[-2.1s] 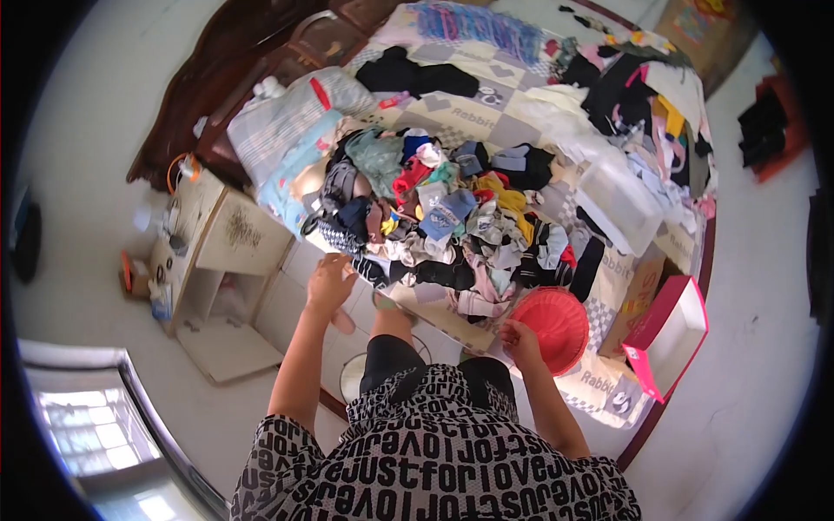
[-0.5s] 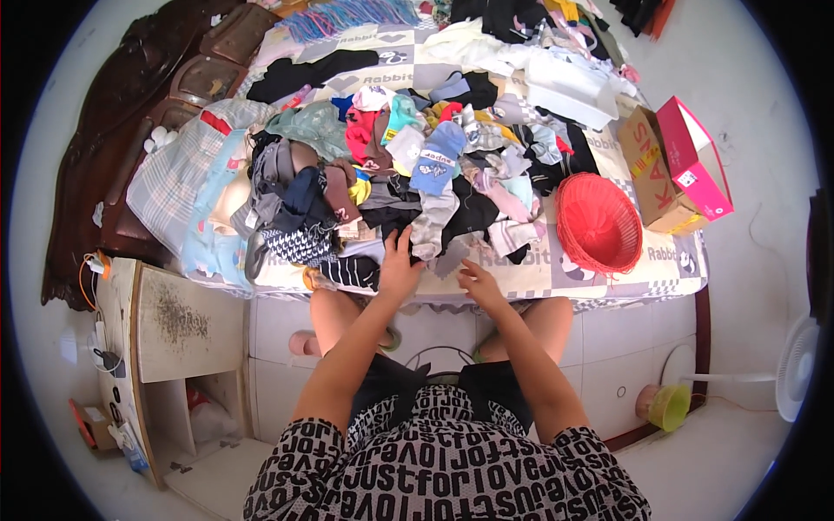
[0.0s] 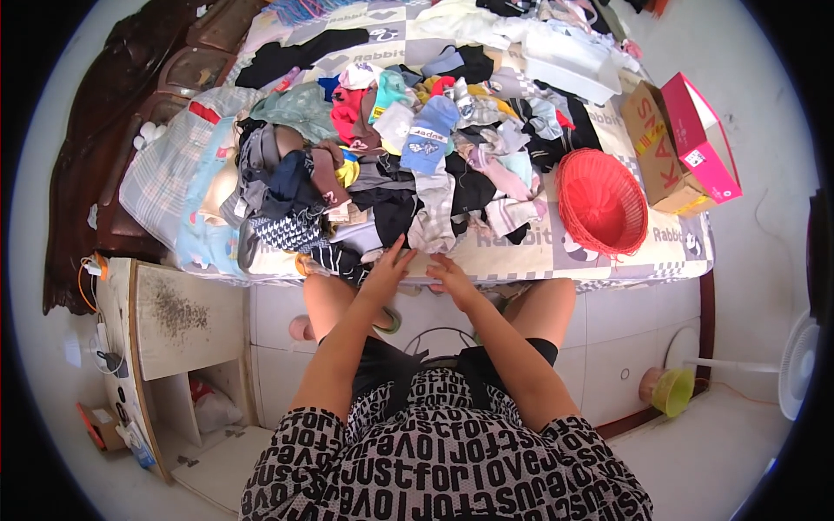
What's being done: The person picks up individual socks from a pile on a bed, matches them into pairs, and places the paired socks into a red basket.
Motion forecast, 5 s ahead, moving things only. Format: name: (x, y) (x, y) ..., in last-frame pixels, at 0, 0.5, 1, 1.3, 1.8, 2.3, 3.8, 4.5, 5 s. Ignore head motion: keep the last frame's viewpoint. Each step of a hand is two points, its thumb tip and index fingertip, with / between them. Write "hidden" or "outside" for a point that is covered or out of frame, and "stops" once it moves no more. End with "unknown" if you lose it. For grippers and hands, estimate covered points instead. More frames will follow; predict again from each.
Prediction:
white and grey striped sock: hidden hidden (450, 262) (437, 260) (416, 256) (425, 266) (444, 275) (449, 304) (458, 289)
white and grey striped sock: (437, 208) (437, 208) (437, 208) (437, 208) (452, 210) (441, 247) (447, 265) (460, 284) (468, 275)
left hand: (400, 274)/(416, 251) (421, 248)/(421, 223) (386, 288)/(384, 259) (427, 258)/(433, 253) (391, 246)/(404, 241) (404, 248)/(432, 241) (440, 256)/(447, 252) (455, 279)/(462, 283) (455, 280)/(460, 276)
right hand: (429, 267)/(431, 257) (415, 264)/(399, 262) (459, 256)/(452, 251) (449, 274)/(439, 270) (472, 241)/(483, 234) (450, 260)/(455, 262) (449, 290)/(458, 268) (474, 276)/(460, 267) (474, 269)/(466, 256)

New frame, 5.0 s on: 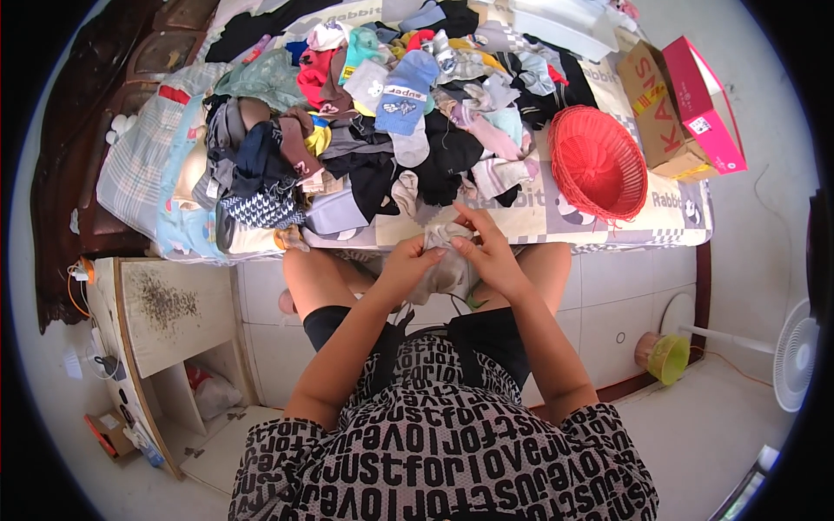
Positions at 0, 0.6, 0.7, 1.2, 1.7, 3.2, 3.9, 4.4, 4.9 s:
white and grey striped sock: (444, 260) (436, 265) (436, 263) (427, 252) (461, 236) (441, 238) (456, 238) (438, 257) (486, 242)
white and grey striped sock: (448, 260) (441, 265) (441, 263) (430, 252) (461, 235) (440, 238) (456, 239) (438, 257) (485, 242)
left hand: (441, 250)/(446, 245) (439, 247)/(443, 243) (441, 248)/(443, 243) (428, 236)/(435, 239) (445, 247)/(450, 237) (442, 256)/(437, 252) (434, 251)/(441, 246) (420, 237)/(422, 239) (445, 260)/(448, 263)
right hand: (461, 239)/(451, 225) (456, 246)/(450, 223) (454, 245)/(448, 227) (450, 252)/(445, 236) (461, 243)/(467, 223) (444, 252)/(449, 236) (457, 247)/(464, 230) (452, 255)/(445, 249) (492, 234)/(485, 236)

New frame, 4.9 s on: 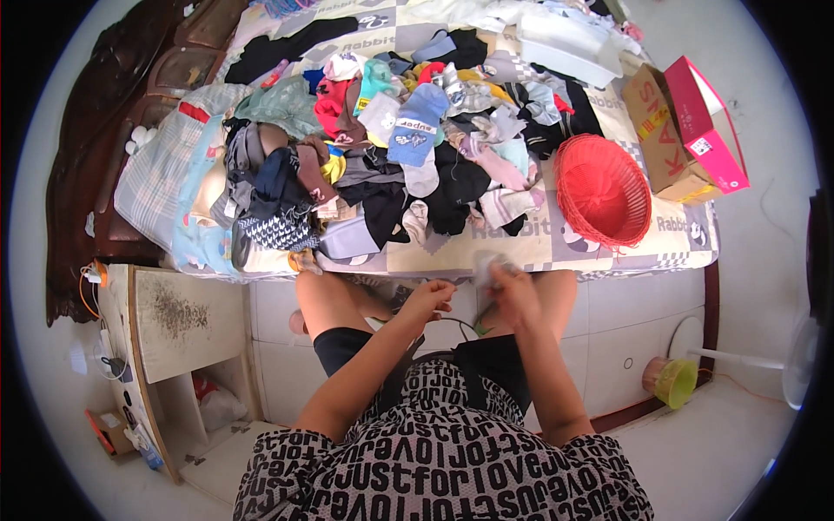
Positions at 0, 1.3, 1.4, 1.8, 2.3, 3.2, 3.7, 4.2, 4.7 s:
white and grey striped sock: (489, 270) hidden hidden hidden hidden hidden (583, 191) stops
white and grey striped sock: (489, 270) hidden hidden hidden hidden hidden (583, 191) stops
black sock with white stripes: hidden (394, 317) hidden hidden hidden (401, 307) (434, 133) (536, 202) (536, 202)
orange and beige sock: (304, 262) (304, 262) (304, 262) hidden hidden hidden (452, 117) (532, 164) (532, 164)
left hand: (451, 288)/(454, 291) (415, 318)/(413, 319) (417, 311)/(413, 305) (422, 326)/(414, 322) (398, 301)/(382, 292) (426, 306)/(423, 300) (482, 171)/(462, 146) (353, 170)/(332, 148) (387, 156)/(370, 140)
right hand: (496, 262)/(490, 264) (521, 243)/(520, 237) (524, 243)/(523, 234) (545, 249)/(553, 220) (538, 239)/(534, 226) (511, 230)/(515, 220) (503, 238)/(498, 233) (489, 247)/(489, 211) (483, 221)/(483, 203)

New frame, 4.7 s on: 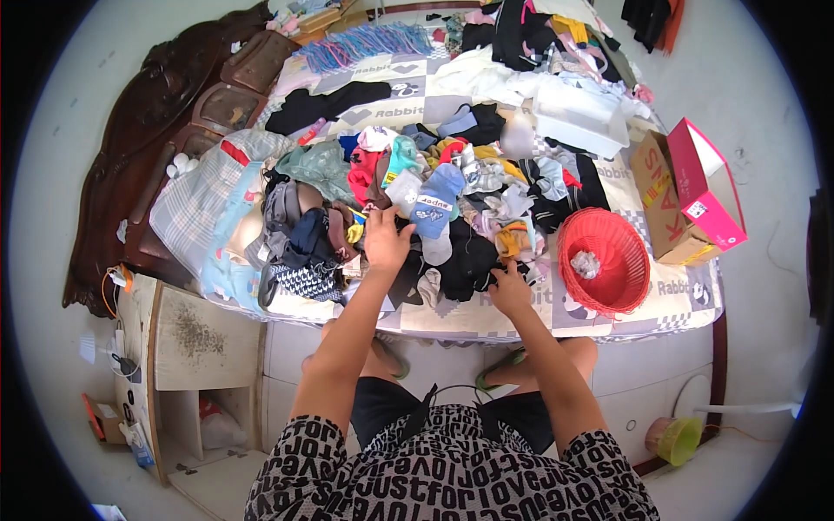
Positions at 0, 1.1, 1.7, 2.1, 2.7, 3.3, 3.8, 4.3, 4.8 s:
blue sock with lettering: (437, 201) (480, 260) (567, 272) (537, 224) (532, 246) stops
grey sock with rabbit motif: (437, 247) (469, 283) (491, 281) (481, 284) (455, 295) (491, 303) (475, 329) stops
grey sock with rabbit motif: (404, 190) (404, 190) (404, 190) (404, 190) (421, 211) (471, 290) (459, 289) (509, 268) (471, 328)
left hand: (410, 226)/(397, 210) (458, 277)/(456, 274) (475, 296)/(467, 277) (455, 297)/(443, 287) (435, 232)/(423, 233) (456, 292)/(459, 284) (466, 317)/(469, 301) (472, 332)/(478, 319) (466, 323)/(476, 316)
right hand: (492, 289)/(494, 273) (513, 263)/(514, 267) (585, 276)/(582, 276) (557, 235)/(561, 227) (497, 302)/(514, 288) (512, 288)/(503, 288) (470, 305)/(480, 300) (500, 299)/(496, 295) (492, 339)/(509, 317)

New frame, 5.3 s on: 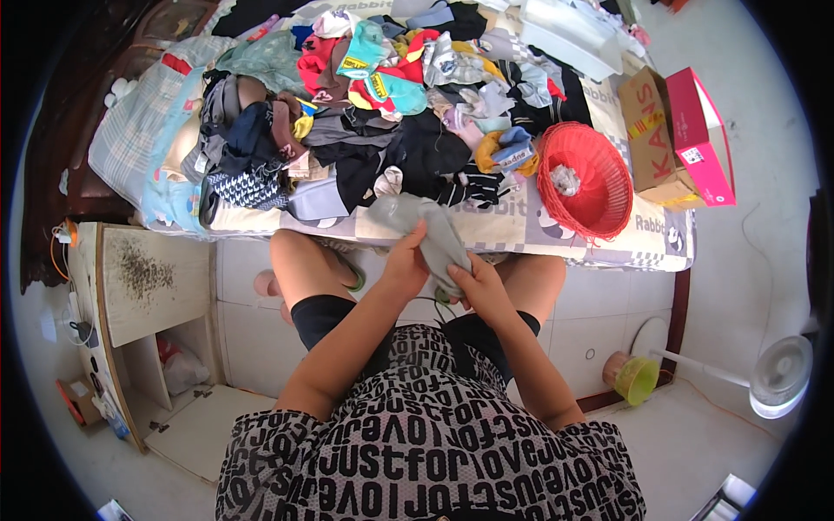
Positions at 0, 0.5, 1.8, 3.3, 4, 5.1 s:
grey sock with rabbit motif: (431, 238) (441, 263) (446, 235) (458, 254) (469, 263) (471, 256)
grey sock with rabbit motif: (431, 234) (442, 263) (448, 235) (459, 254) (470, 263) (472, 256)
left hand: (422, 221)/(441, 221) (442, 243)/(457, 243) (443, 247)/(457, 244) (458, 263)/(461, 262) (458, 271)/(467, 261) (449, 266)/(453, 245)
right hand: (449, 270)/(448, 270) (462, 279)/(449, 265) (466, 270)/(473, 251) (466, 286)/(475, 271) (470, 272)/(477, 261) (467, 265)/(474, 250)

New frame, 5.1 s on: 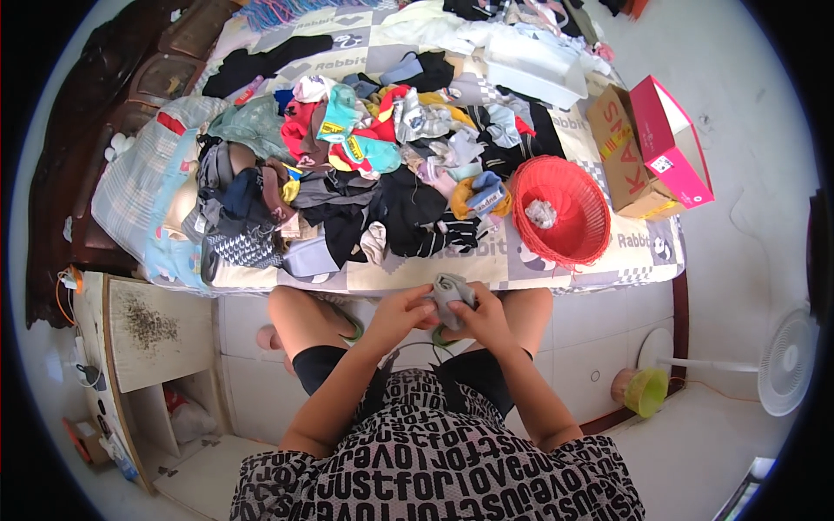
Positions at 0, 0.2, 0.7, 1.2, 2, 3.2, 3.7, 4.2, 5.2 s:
grey sock with rabbit motif: (451, 298) (447, 306) (436, 306) (463, 277) (568, 190) stops
grey sock with rabbit motif: (451, 298) (447, 306) (436, 306) (463, 277) (568, 190) stops
teal socks with yellow labels: (354, 132) (354, 132) (354, 132) (354, 132) (353, 130) (482, 257) (497, 266) (454, 288) (426, 270)
left hand: (433, 309)/(436, 290) (430, 306)/(435, 296) (427, 306)/(424, 304) (453, 307)/(454, 302) (346, 134)/(341, 133) (436, 257)/(453, 254) (448, 293)/(441, 288) (449, 277)/(449, 270) (417, 257)/(407, 260)
right hand: (451, 307)/(457, 293) (461, 299)/(442, 290) (440, 308)/(443, 294) (469, 277)/(481, 268) (499, 293)/(498, 285) (493, 236)/(474, 220) (511, 236)/(498, 233) (440, 290)/(436, 275) (448, 282)/(466, 242)

